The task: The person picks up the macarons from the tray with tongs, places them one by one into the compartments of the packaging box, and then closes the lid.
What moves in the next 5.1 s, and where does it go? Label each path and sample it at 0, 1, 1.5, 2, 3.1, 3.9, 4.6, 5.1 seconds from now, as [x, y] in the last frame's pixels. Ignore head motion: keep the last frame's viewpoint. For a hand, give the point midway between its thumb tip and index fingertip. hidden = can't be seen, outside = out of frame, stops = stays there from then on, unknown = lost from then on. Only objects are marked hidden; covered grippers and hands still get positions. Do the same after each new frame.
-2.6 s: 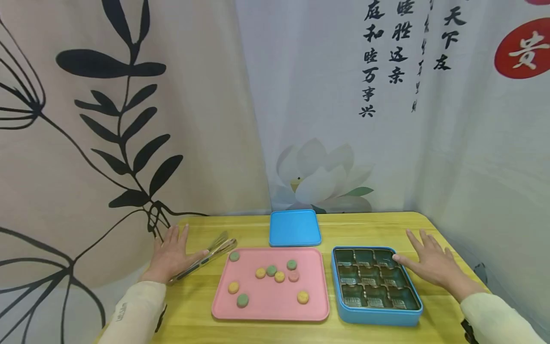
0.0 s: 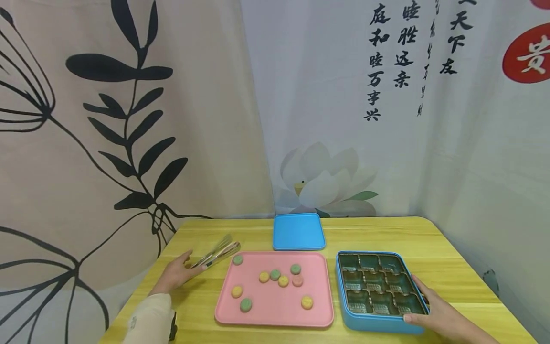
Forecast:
metal tongs: [211, 257] [211, 257] [211, 257] [206, 255] [208, 245] [217, 253] [224, 269] [229, 276]
left hand: [192, 257] [193, 265] [194, 269] [188, 267] [188, 255] [195, 263] [201, 279] [207, 285]

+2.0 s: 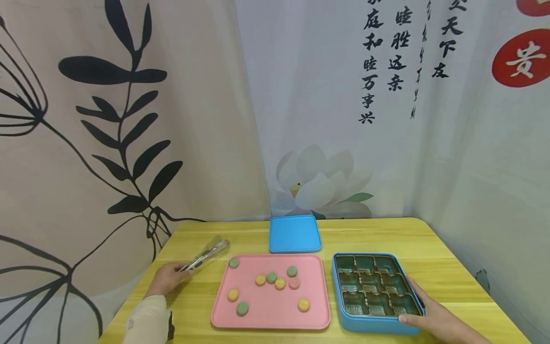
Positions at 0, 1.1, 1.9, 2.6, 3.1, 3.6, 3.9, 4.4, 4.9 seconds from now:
metal tongs: [202, 258] [204, 248] [213, 256] [220, 272] [226, 279] [228, 283] [231, 284] [230, 283] [230, 277]
left hand: [184, 270] [184, 259] [191, 266] [197, 282] [203, 289] [206, 292] [209, 293] [209, 292] [206, 288]

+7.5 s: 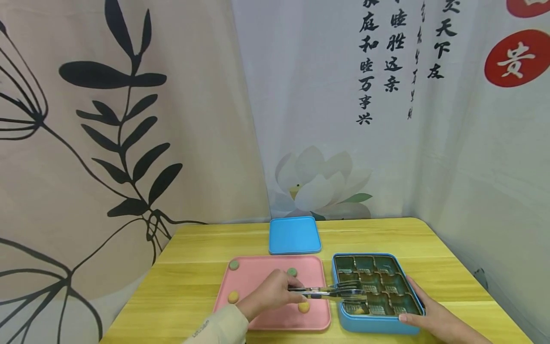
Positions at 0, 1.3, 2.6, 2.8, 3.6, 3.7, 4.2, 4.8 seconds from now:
metal tongs: [328, 292] [281, 255] [240, 270] [238, 274] [241, 282] stops
left hand: [299, 298] [257, 264] [216, 280] [215, 284] [217, 292] stops

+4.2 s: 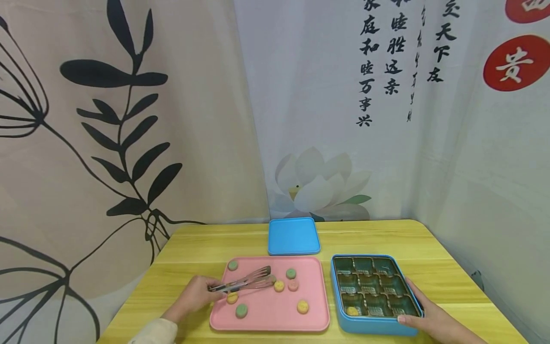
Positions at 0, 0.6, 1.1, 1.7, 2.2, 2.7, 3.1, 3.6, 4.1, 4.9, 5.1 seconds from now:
metal tongs: [243, 283] [240, 280] [242, 276] [244, 276] [247, 280] [246, 277] [246, 275] [257, 267] [287, 266] [341, 286] [344, 290]
green macaron: [272, 279] [267, 274] [269, 270] [275, 277] [275, 277] [272, 272] [271, 269] [283, 262] [315, 263] [373, 286] [376, 292]
left hand: [219, 292] [218, 291] [218, 287] [220, 286] [224, 290] [223, 288] [223, 286] [233, 280] [262, 277] [311, 295] [314, 297]

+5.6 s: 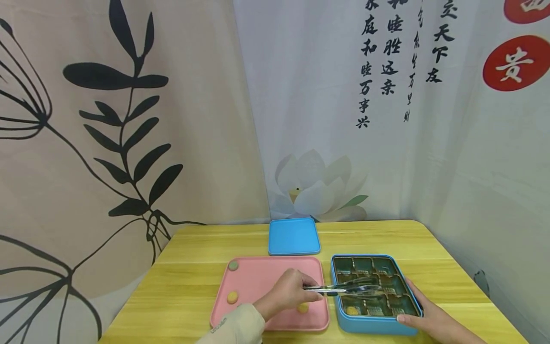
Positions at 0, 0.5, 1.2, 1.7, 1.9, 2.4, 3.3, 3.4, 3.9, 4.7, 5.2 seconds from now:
metal tongs: [344, 289] [333, 276] [303, 259] [279, 255] [270, 255] [252, 263] [245, 283] [246, 284] stops
left hand: [313, 297] [304, 285] [279, 265] [257, 263] [249, 264] [230, 271] [221, 292] [222, 294] [225, 298] stops

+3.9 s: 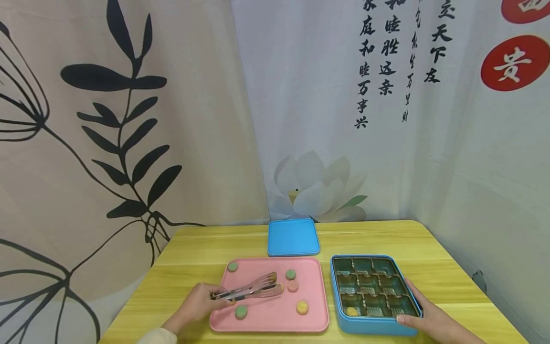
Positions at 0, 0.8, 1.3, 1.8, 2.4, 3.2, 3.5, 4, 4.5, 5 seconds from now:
metal tongs: [247, 291] [249, 291] [247, 289] [247, 286] [253, 279] [285, 271] [300, 272] [330, 277] [354, 283] [366, 292]
yellow macaron: [278, 289] [277, 286] [275, 284] [274, 279] [280, 274] [314, 266] [329, 269] [361, 274] [385, 282] [398, 294]
left hand: [224, 299] [226, 301] [226, 300] [225, 297] [230, 291] [261, 281] [275, 281] [301, 285] [323, 292] [335, 297]

